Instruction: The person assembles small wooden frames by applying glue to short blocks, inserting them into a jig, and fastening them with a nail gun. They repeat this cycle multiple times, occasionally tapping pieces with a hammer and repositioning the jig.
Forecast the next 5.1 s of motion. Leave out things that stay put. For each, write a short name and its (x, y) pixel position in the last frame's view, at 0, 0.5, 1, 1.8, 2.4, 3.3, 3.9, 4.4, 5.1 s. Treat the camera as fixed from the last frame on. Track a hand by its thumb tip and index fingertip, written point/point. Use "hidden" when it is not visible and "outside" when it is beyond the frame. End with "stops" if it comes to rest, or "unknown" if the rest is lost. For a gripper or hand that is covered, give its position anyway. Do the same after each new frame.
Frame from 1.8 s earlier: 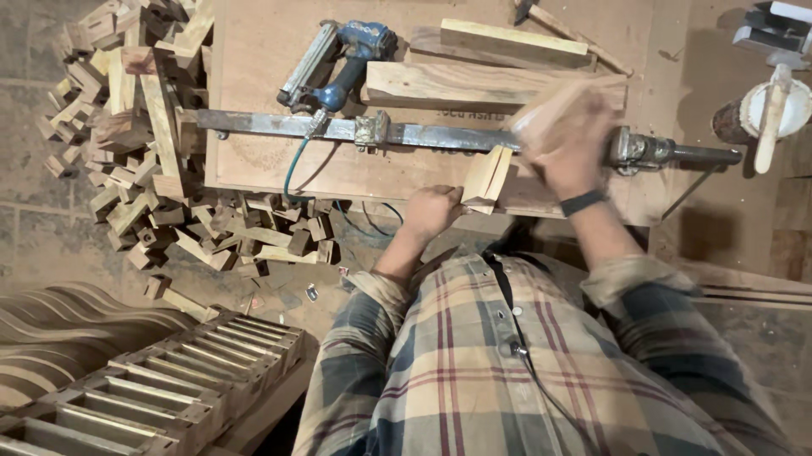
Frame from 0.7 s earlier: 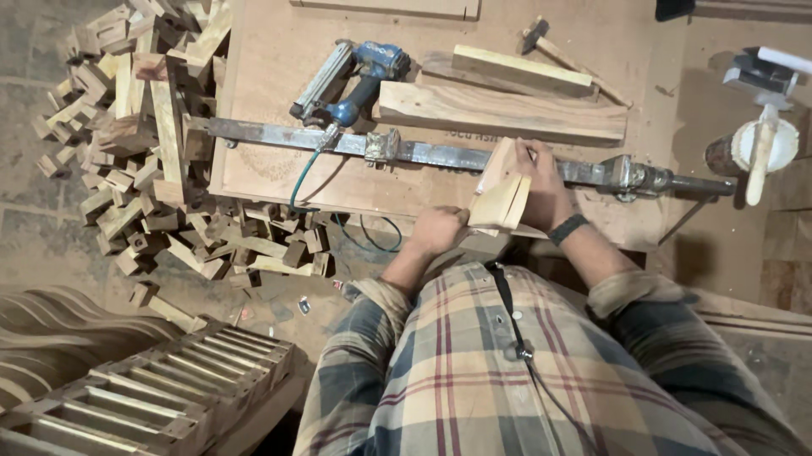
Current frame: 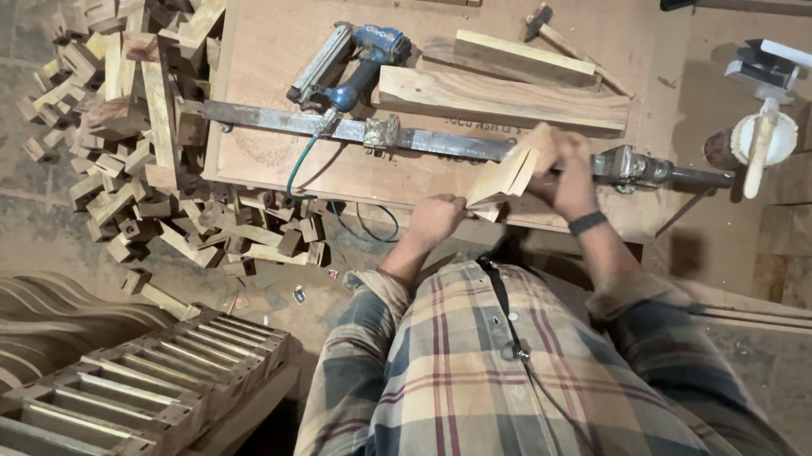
yellowish wooden rail: (502, 177) (510, 174) (489, 188) (497, 189) (476, 188) (572, 221) (531, 164) (528, 139) (526, 127)
short mortised wooden block: (539, 146) (607, 155) (543, 172) (557, 182) (638, 199) (727, 218) (618, 163) (589, 155) (593, 146)
short mortised wooden block: (485, 209) (482, 185) hidden hidden hidden (491, 191) (403, 144) (411, 131) (398, 118)
left hand: (470, 215)/(461, 209) (497, 225)/(494, 148) (515, 212)/(519, 139) (530, 196)/(533, 137) (530, 203)/(528, 160) (499, 222)/(487, 185) (407, 181)/(383, 146) (411, 168)/(391, 118) (424, 168)/(437, 105)
right hand: (547, 150)/(565, 128) (606, 200)/(629, 148) (531, 198)/(540, 127) (540, 202)/(552, 130) (470, 167)/(471, 79) (701, 229)/(759, 162) (626, 159)/(624, 121) (561, 181)/(590, 118) (569, 146)/(590, 85)

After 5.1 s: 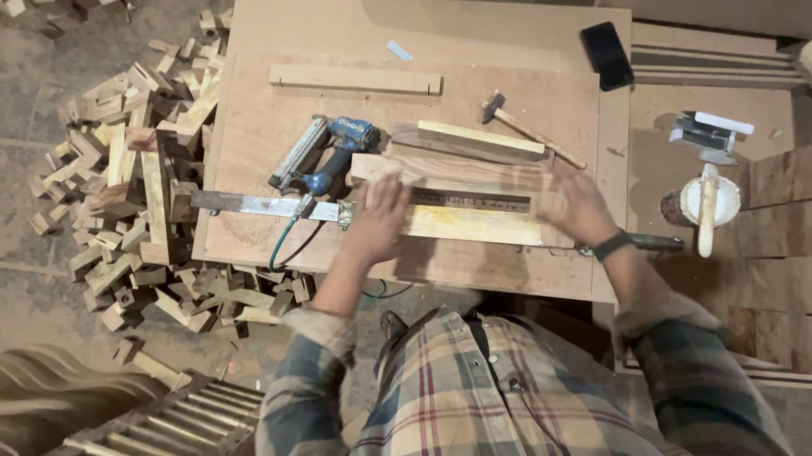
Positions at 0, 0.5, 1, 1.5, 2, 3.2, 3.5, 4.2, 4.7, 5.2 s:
yellowish wooden rail: (472, 225) (493, 207) (452, 235) (452, 235) (452, 235) (466, 224) (457, 232) (464, 216) (485, 216) (497, 206)
spacer of pale board and dark plank: (476, 142) (470, 132) (518, 256) (470, 267) (462, 256) (463, 248) (459, 246) (494, 251) hidden hidden
steel bar clamp screw handle: (657, 242) (657, 242) (657, 242) (657, 242) (657, 242) (657, 242) (657, 242) (657, 242) (657, 242) (681, 248)
left hand: (401, 241)/(408, 185) (443, 242)/(438, 197) (443, 282)/(428, 217) (393, 249)/(402, 249) (394, 240)/(401, 236) (406, 236)/(409, 240) (408, 234)/(412, 243) (468, 251)/(474, 203) (465, 259)/(467, 215) (454, 259)/(464, 223)
right hand: (533, 217)/(546, 162) (516, 143)/(519, 132) (580, 270)/(576, 260) (539, 291)/(541, 278) (526, 265)/(531, 257) (534, 263)/(546, 217) (531, 260)/(546, 217) (532, 261)/(544, 220) (612, 267)/(650, 257) (734, 238)/(722, 243)

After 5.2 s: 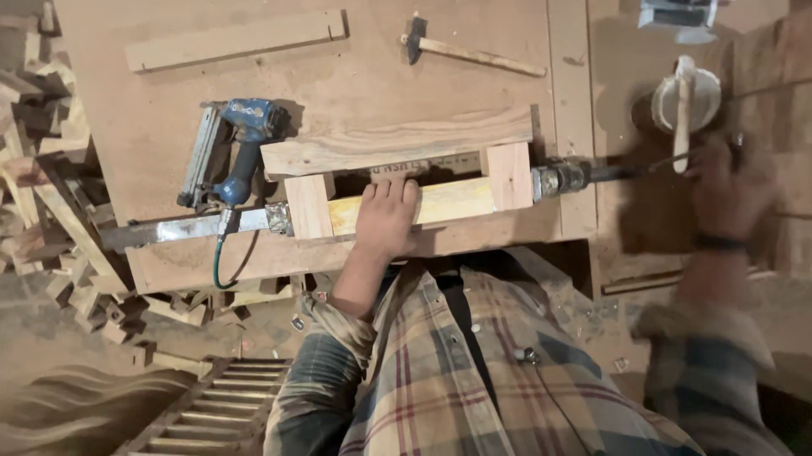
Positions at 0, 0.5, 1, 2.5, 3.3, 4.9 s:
yellowish wooden rail: (425, 204) (421, 204) (422, 201) (434, 200) (416, 202) (431, 185)
wooden-handled hammer: (469, 53) (469, 53) (469, 53) (469, 53) (469, 53) (427, 231)
steel bar clamp screw handle: (653, 167) (626, 170) (626, 167) hidden (624, 175) (632, 170)
left hand: (412, 226)/(413, 186) (408, 224)/(411, 186) (415, 224)/(412, 184) (417, 221)/(417, 184) (406, 225)/(407, 185) (354, 226)/(292, 178)
right hand: (712, 143)/(699, 149) (612, 143)/(601, 123) (655, 169)/(656, 185) unknown

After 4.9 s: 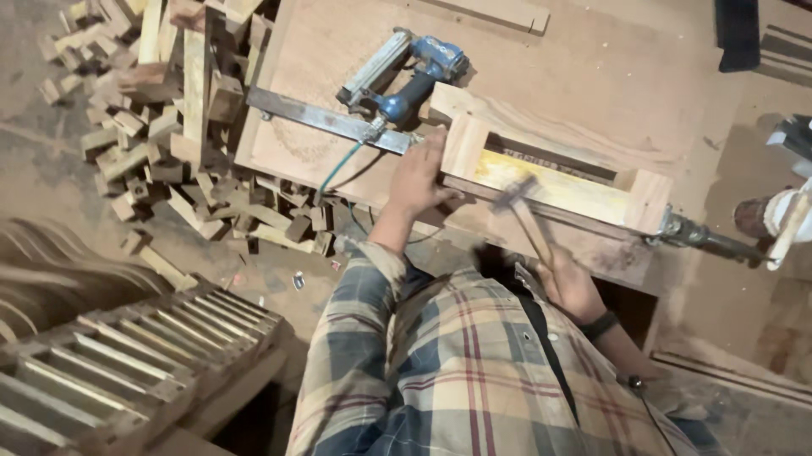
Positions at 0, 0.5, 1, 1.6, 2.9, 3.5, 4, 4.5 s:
yellowish wooden rail: (553, 190) (555, 190) (540, 188) (516, 177) (529, 188) (538, 190) (502, 185) (511, 175)
wooden-handled hammer: (530, 228) (507, 210) (623, 272) (582, 236) (616, 197) (627, 107) stops
blue pneumatic nail gun: (403, 76) (403, 76) (403, 76) (403, 76) (403, 76) (403, 76) (405, 71) outside
left hand: (460, 197)/(439, 128) (463, 198)/(445, 128) (451, 181)/(458, 132) (437, 176)/(447, 124) (443, 183)/(448, 130) (407, 175)/(413, 156) (426, 108)/(413, 75) (486, 117)/(497, 89)
right hand: (541, 264)/(546, 258) (513, 261)/(525, 257) (577, 310)/(585, 318) (560, 287)/(567, 291) (617, 250)/(629, 246) (630, 152)/(645, 134) (549, 224)/(576, 181) (556, 208)/(584, 164)

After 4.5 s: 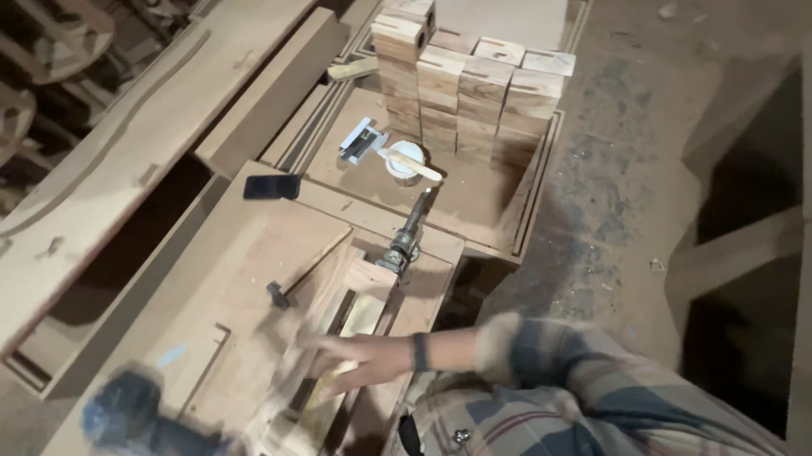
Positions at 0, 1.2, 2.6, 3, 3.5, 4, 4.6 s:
spacer of pale board and dark plank: hidden hidden (335, 416) (337, 417) (364, 353) stops
blue pneumatic nail gun: (142, 421) (342, 353) (297, 420) (305, 402) (399, 265) (386, 272) (393, 279)
left hand: (274, 404)/(252, 392) (379, 355)/(388, 347) (358, 367)/(359, 352) (359, 366)/(366, 351) (368, 381)/(321, 376) stops
right hand: (337, 386)/(315, 345) (353, 350)/(359, 344) (299, 392)/(348, 379) (312, 373)/(350, 366) (410, 240)/(416, 258) (396, 246)/(417, 264) (410, 256)/(424, 269)

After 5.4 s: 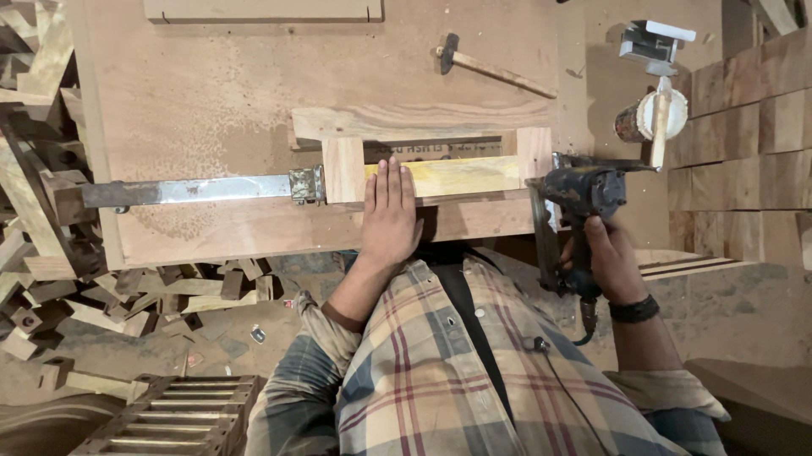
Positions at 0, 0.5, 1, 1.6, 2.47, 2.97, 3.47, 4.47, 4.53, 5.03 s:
yellowish wooden rail: (441, 177) (446, 177) (465, 171) (466, 173) (501, 167) (451, 162) (443, 161) (422, 172) (432, 176) (413, 124)
short mortised wooden block: (534, 155) (534, 155) (534, 155) (534, 155) (534, 155) (534, 155) (534, 155) (535, 153) (552, 151) outside
blue pneumatic nail gun: (575, 215) (574, 188) (285, 37) (265, 91) stops
steel bar clamp screw handle: (631, 165) (631, 165) (631, 165) (631, 166) (628, 166) (610, 156) (617, 159) stops
left hand: (419, 218)/(401, 168) (426, 221)/(411, 177) (284, 194)/(277, 166) (407, 177)/(403, 140) (474, 192)/(472, 147) (495, 188)/(487, 147) (499, 189)/(486, 146) (498, 194)/(490, 153) (513, 196)/(511, 145) (362, 66)/(371, 35)
right hand: (595, 214)/(568, 225) (590, 184)/(563, 193) (340, 121)/(334, 101) (606, 178)/(611, 182) (620, 236)/(613, 237) (637, 129)/(613, 139) (657, 147)/(616, 147) (592, 192)/(582, 196) (562, 205)/(552, 206) (432, 158)/(424, 74)

